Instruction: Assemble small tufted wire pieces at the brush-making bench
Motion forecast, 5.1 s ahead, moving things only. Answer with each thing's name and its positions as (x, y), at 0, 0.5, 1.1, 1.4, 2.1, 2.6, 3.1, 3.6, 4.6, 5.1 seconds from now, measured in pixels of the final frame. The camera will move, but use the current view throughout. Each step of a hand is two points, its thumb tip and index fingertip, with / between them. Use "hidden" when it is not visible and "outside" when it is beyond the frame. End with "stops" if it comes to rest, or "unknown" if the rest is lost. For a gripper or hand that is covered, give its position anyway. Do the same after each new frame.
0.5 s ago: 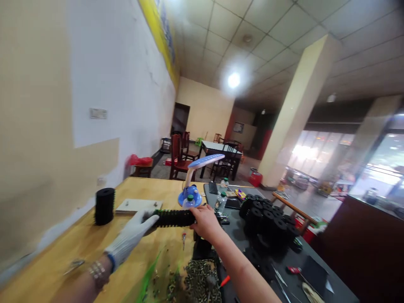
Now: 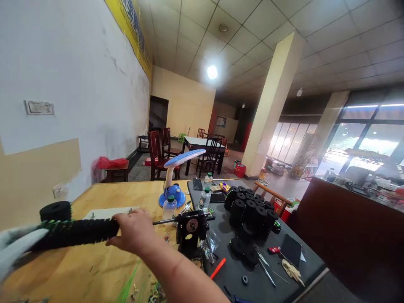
stack of black spools: (79, 232) (190, 188) (222, 213) (221, 214) (225, 218) (223, 218) (222, 218) (224, 213) hidden hidden
right hand: (103, 244)/(114, 222) (205, 209)/(211, 190) (223, 227)/(227, 224) (222, 228)/(226, 225) (222, 231)/(223, 229) (214, 235)/(217, 233) (214, 231)/(217, 228) (218, 232)/(219, 228) (216, 280)/(215, 278) (251, 297)/(249, 291)

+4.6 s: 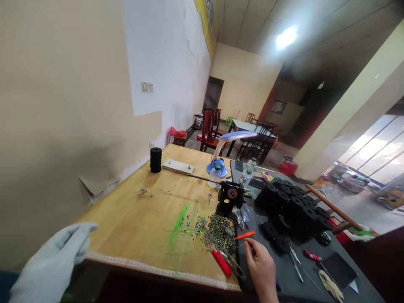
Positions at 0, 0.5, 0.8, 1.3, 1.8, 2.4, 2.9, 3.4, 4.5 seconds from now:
small black ring nut: hidden (268, 257) (272, 257) (193, 238) (182, 180) (187, 173) stops
right hand: (245, 242)/(243, 241) (273, 274)/(271, 270) (268, 255)/(268, 254) (192, 245)/(189, 237) (208, 186)/(206, 179) (208, 182)/(204, 179) (207, 182)/(204, 178) (207, 183)/(204, 178) (206, 211)/(204, 214)

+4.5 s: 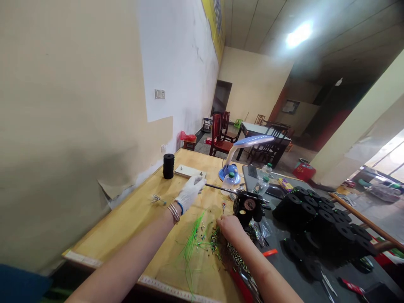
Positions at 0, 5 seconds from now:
left hand: (207, 182)/(207, 180) (172, 226)/(171, 232)
right hand: (222, 224)/(219, 226) (213, 208)/(210, 209)

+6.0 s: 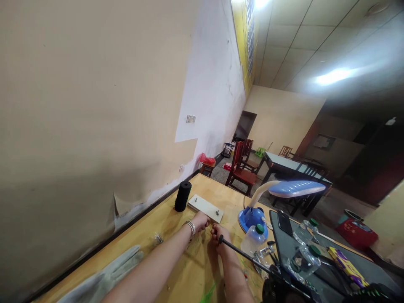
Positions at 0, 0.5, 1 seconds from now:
left hand: (214, 219)/(212, 222) (213, 222)/(210, 228) (206, 212)/(205, 218)

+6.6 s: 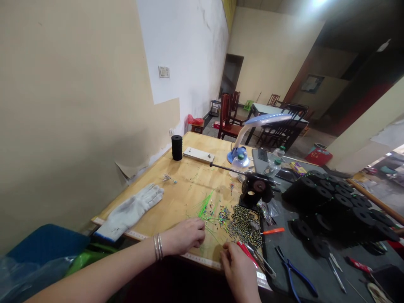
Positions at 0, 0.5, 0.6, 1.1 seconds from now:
left hand: (199, 244)/(199, 245) (195, 212)/(194, 217) (194, 212)/(194, 215) (197, 227)/(198, 226)

